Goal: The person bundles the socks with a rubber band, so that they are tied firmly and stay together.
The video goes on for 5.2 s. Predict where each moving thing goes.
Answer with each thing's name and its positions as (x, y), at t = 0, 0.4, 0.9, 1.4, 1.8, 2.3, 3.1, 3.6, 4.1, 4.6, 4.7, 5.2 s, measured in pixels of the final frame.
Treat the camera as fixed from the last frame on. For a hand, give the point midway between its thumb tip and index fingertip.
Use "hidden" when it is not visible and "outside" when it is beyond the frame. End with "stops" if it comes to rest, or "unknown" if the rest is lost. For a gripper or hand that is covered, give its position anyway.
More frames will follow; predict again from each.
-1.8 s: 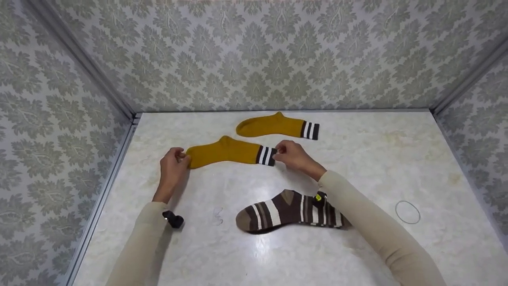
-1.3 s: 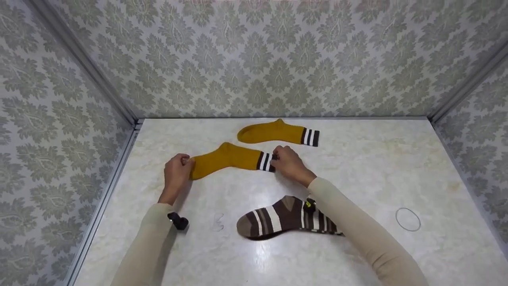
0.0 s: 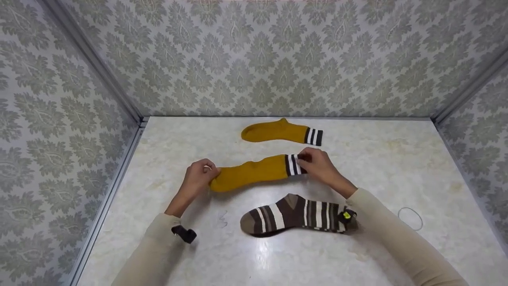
mustard yellow sock with striped cuff: (256, 172) (265, 174) (280, 180) (292, 189) (293, 203) (297, 210) stops
left hand: (214, 169) (222, 172) (230, 183) (240, 194) (244, 205) (246, 209) (246, 212) (247, 213) (245, 207) (240, 174) (241, 169) (239, 154)
right hand: (292, 159) (307, 164) (325, 173) (339, 183) (344, 199) (344, 204) (345, 208) (343, 207) (347, 198) (343, 170) (339, 166) (324, 157)

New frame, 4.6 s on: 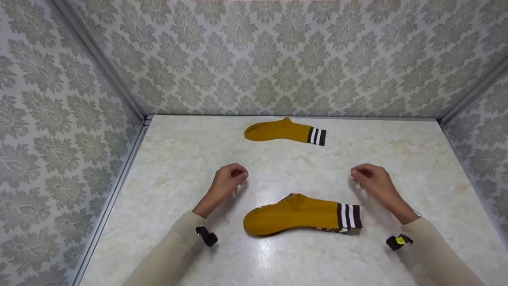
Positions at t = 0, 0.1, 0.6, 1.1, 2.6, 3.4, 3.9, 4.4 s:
mustard yellow sock with striped cuff: (286, 130) (286, 130) (286, 130) (286, 130) (295, 158) (295, 158) (294, 159) (297, 164)
left hand: (243, 173) (243, 168) (242, 152) (245, 142) (251, 172) (256, 157) (256, 162) (257, 162)
right hand: (346, 170) (342, 166) (327, 157) (320, 150) (329, 176) (323, 163) (323, 165) (329, 161)

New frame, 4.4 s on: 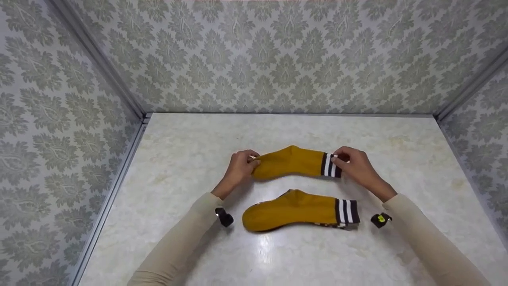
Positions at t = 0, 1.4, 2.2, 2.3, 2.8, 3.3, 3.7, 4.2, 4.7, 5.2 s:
mustard yellow sock with striped cuff: (294, 160) (299, 197) (301, 206) stops
left hand: (256, 158) (254, 199) (252, 211) (251, 211) (248, 213) (248, 209) stops
right hand: (326, 157) (339, 191) (337, 201) (338, 201) (336, 202) (334, 202) (330, 202) (333, 196) (336, 198) (336, 199)

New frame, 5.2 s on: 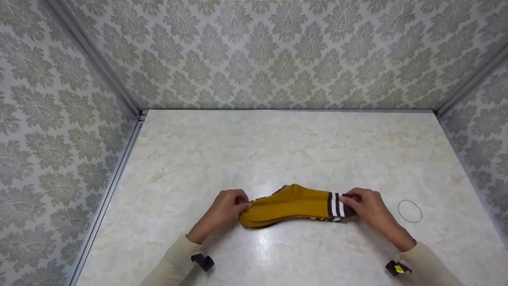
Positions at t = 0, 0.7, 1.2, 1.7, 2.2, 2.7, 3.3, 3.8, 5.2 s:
brown and white striped socks: (317, 218) (317, 219) (317, 219) (317, 219) (316, 220) (317, 220) (318, 218) (316, 211) (323, 204)
thin rubber band: (410, 211) (410, 211) (410, 211) (410, 211) (410, 211) (410, 211) (407, 208) (404, 204) (409, 199)
left hand: (247, 204) (260, 193) (280, 184) (300, 187) (307, 198) (306, 199) (310, 197) (311, 190) (313, 183)
right hand: (335, 196) (344, 191) (363, 187) (384, 185) (394, 188) (399, 194) (394, 207) (393, 202) (395, 188)

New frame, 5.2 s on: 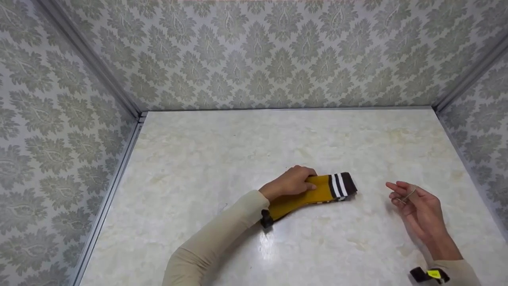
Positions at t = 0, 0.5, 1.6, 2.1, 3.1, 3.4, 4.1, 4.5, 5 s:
thin rubber band: (407, 195) (385, 193) (357, 189) (360, 188) (341, 177) (336, 179) stops
left hand: (312, 181) (312, 182) (318, 182) (316, 180) (316, 182) (317, 182) (315, 181) (322, 177) (330, 184)
right hand: (394, 185) (370, 188) (345, 186) (347, 184) (330, 172) (328, 176) (328, 181) stops

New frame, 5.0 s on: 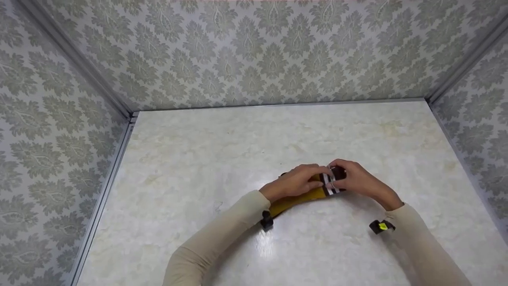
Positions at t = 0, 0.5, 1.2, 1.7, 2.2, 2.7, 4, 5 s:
mustard yellow sock with striped cuff: (300, 198) (301, 197) (302, 196) (302, 192) (304, 188) (305, 186) (306, 195) (303, 195)
thin rubber band: (331, 178) (328, 178) (322, 181) (319, 178) (317, 175) (317, 181) (322, 188) (322, 188)
left hand: (324, 179) (317, 179) (313, 176) (309, 169) (308, 163) (309, 163) (314, 172) (315, 178)
right hand: (321, 176) (322, 170) (323, 172) (319, 179) (311, 181) (308, 188) (314, 190) (313, 186)

